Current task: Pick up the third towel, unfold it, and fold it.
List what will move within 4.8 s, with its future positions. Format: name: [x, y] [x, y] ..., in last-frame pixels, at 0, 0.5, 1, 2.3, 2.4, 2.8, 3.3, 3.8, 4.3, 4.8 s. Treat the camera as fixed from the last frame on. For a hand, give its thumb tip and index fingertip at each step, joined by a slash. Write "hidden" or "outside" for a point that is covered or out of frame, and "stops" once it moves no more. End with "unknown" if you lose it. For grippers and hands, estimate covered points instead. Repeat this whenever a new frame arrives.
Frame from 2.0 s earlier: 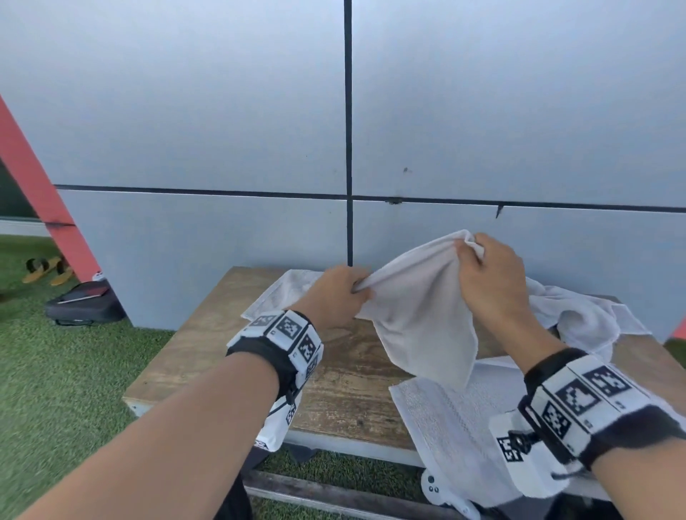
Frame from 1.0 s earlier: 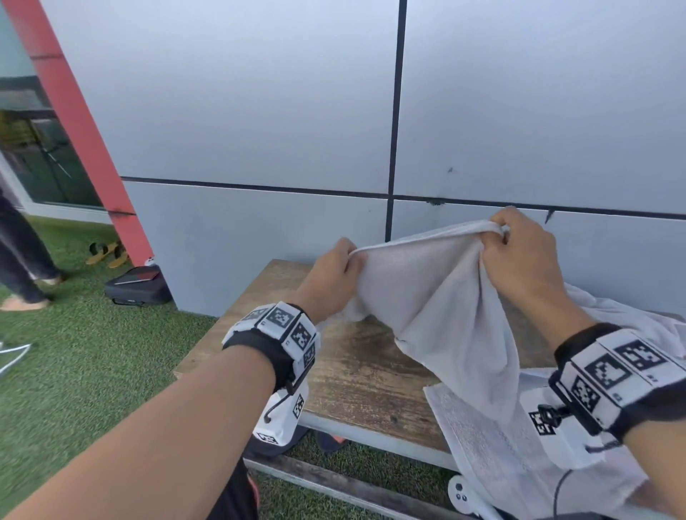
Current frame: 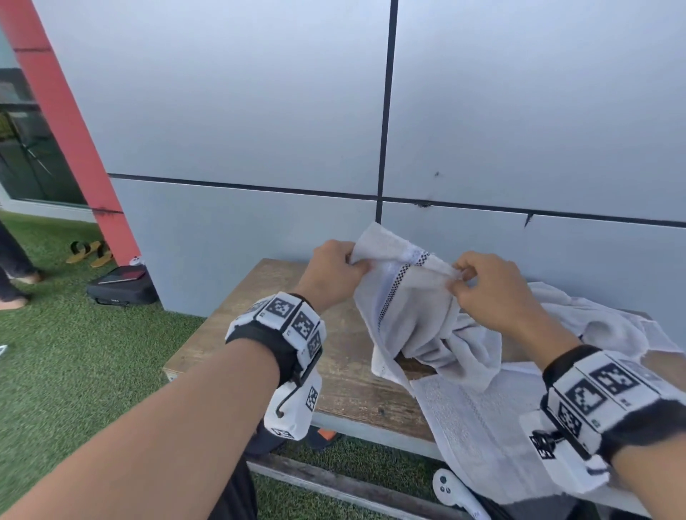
white towel with checkered stripe: [429, 316] [430, 323] [434, 340] [422, 227] [422, 228] [420, 233] [427, 249] [427, 262] [435, 324] [428, 358]
left hand: [366, 260]/[354, 274] [389, 271]/[372, 283] [382, 286]/[358, 297] [376, 181]/[376, 185] [370, 184]/[374, 189] [367, 192]/[372, 196] [360, 219]/[358, 227] [347, 238]/[340, 251] [346, 295]/[330, 309] [341, 315]/[334, 324]
right hand: [447, 279]/[448, 274] [465, 234]/[465, 243] [511, 295]/[511, 302] [479, 193]/[479, 195] [478, 195]/[477, 198] [492, 200]/[491, 202] [506, 249]/[502, 252] [523, 256]/[525, 267] [539, 304]/[543, 318] [521, 327]/[529, 344]

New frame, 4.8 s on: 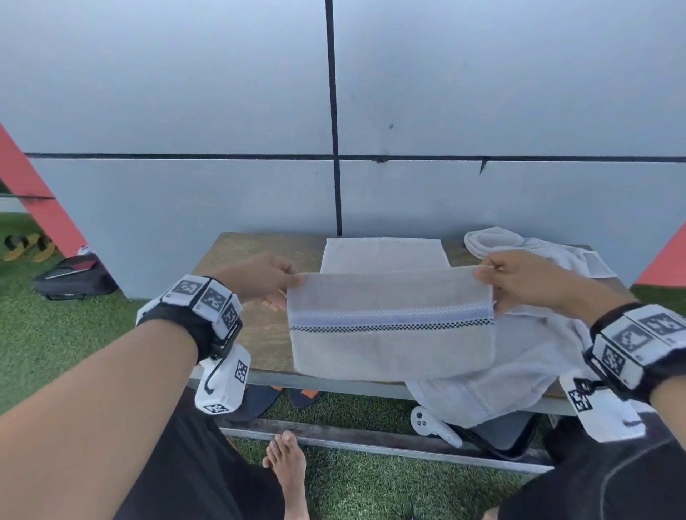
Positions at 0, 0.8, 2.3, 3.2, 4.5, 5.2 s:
white towel with checkered stripe: [391, 311] [387, 288] [389, 285] [387, 293] [383, 299] [388, 299]
left hand: [304, 280]/[298, 290] [325, 226]/[319, 231] [349, 257]/[352, 246] [407, 270]/[403, 270] [399, 276]/[392, 278] [407, 277]/[401, 279]
right hand: [475, 271]/[483, 286] [440, 231]/[446, 233] [421, 250]/[417, 250] [425, 276]/[415, 259] [410, 275]/[404, 271] [409, 271]/[410, 273]

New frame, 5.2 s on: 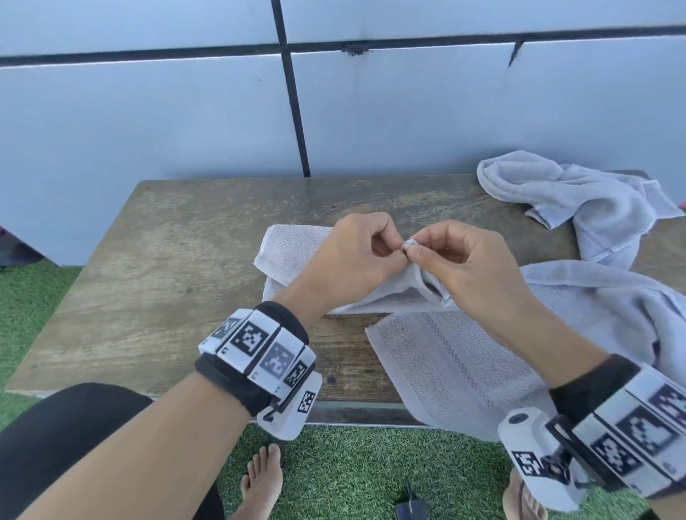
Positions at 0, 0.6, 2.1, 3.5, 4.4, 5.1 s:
white towel with checkered stripe: [375, 289] [374, 289] [395, 214] [329, 298] [327, 279] [330, 282]
left hand: [405, 251]/[394, 255] [405, 254]/[392, 259] [155, 115]/[167, 127] [216, 320]/[206, 331] [222, 258]/[218, 273] [231, 260]/[227, 259]
right hand: [408, 247]/[409, 247] [406, 246]/[404, 249] outside [472, 265]/[469, 281] [403, 216]/[403, 229] [399, 226]/[400, 235]

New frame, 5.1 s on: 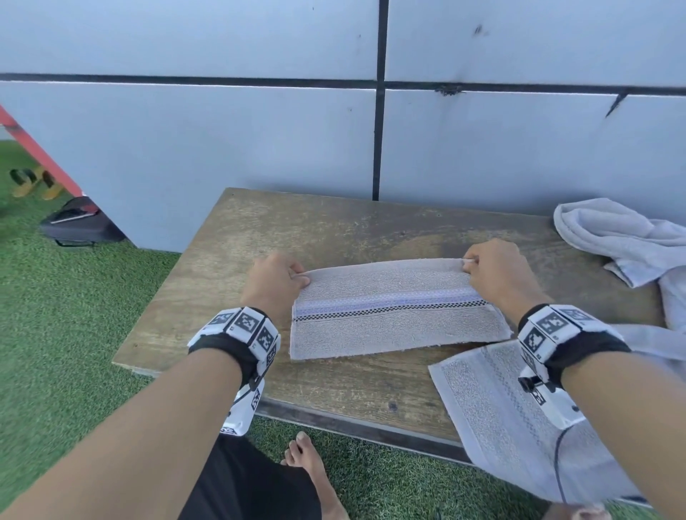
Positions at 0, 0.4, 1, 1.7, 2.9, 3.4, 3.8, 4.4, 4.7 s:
white towel with checkered stripe: [394, 308] [392, 309] [395, 237] [397, 302] [393, 299] [393, 299] [393, 299] [393, 299] [379, 302]
left hand: [306, 275]/[302, 273] [304, 276]/[296, 284] [290, 261]/[287, 253] [301, 309]/[285, 333] [390, 287]/[386, 257] [384, 286]/[373, 255] [369, 285]/[355, 255] [361, 287]/[341, 257] [351, 297]/[319, 270]
right hand: [469, 263]/[468, 272] [471, 265]/[474, 268] [518, 256]/[517, 248] [512, 311]/[514, 323] [399, 292]/[398, 262] [426, 288]/[429, 259] [431, 288]/[446, 259] [446, 285]/[455, 259] [432, 290]/[431, 286]

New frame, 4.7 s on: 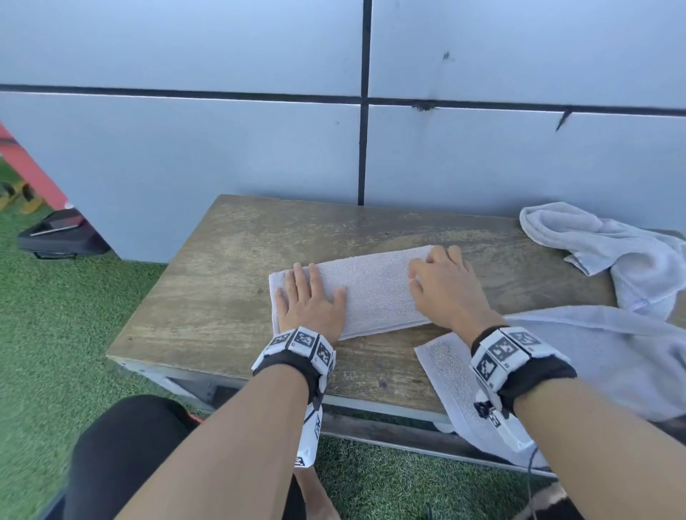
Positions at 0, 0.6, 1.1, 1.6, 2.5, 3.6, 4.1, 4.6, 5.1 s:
white towel with checkered stripe: [367, 294] [363, 321] [364, 322] [367, 311] [353, 342] [364, 324] [359, 318] [354, 310] [350, 283]
left hand: [341, 288]/[310, 266] [342, 344]/[295, 330] [321, 336]/[308, 317] [327, 361]/[334, 322] [315, 313]/[310, 340] [341, 286]/[336, 287] [358, 299]/[346, 268] [346, 318]/[296, 320] [337, 278]/[327, 254]
right hand: [415, 278]/[414, 276] [391, 330]/[383, 323] [411, 375]/[383, 325] [359, 388]/[364, 339] [378, 322]/[393, 344] [385, 283]/[396, 271] [375, 299]/[388, 279] [384, 309]/[393, 316] [376, 266]/[377, 277]

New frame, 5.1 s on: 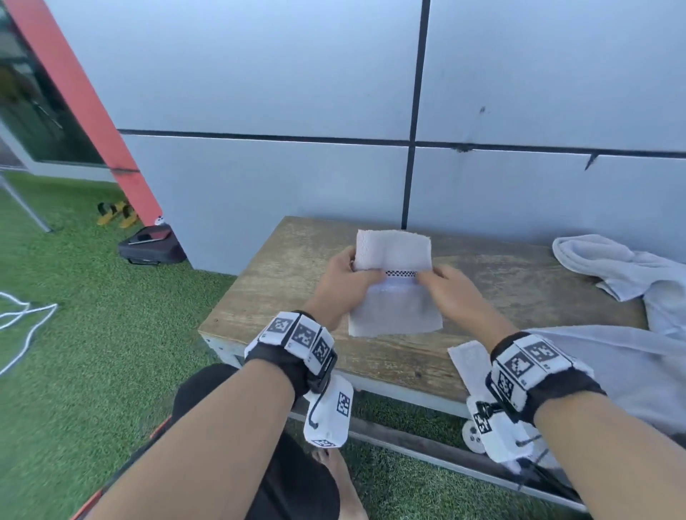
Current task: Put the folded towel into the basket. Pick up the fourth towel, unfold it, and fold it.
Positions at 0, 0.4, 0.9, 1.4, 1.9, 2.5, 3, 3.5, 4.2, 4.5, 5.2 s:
white towel with checkered stripe: [394, 283] [301, 259] [112, 336] [167, 437] [166, 509] outside outside outside hidden hidden hidden
white towel: [622, 375] [622, 375] [622, 375] [622, 375] [622, 375] [622, 375] [622, 375] [622, 375] [622, 375] [675, 412] [610, 376]
left hand: [386, 275]/[379, 258] [280, 242]/[258, 238] [60, 329]/[50, 320] [146, 455]/[129, 443] outside outside [118, 432]/[114, 446] [146, 327]/[137, 343] [487, 350]/[469, 346] [509, 386]/[486, 339] [517, 302]/[502, 318]
right hand: [417, 271]/[417, 281] [327, 249]/[330, 232] [163, 319]/[148, 306] [185, 418]/[183, 401] [185, 479]/[177, 476] [179, 498]/[169, 485] [161, 381]/[153, 384] [200, 325]/[188, 332] [521, 354]/[520, 355] [629, 417]/[649, 396] [601, 324]/[596, 317]

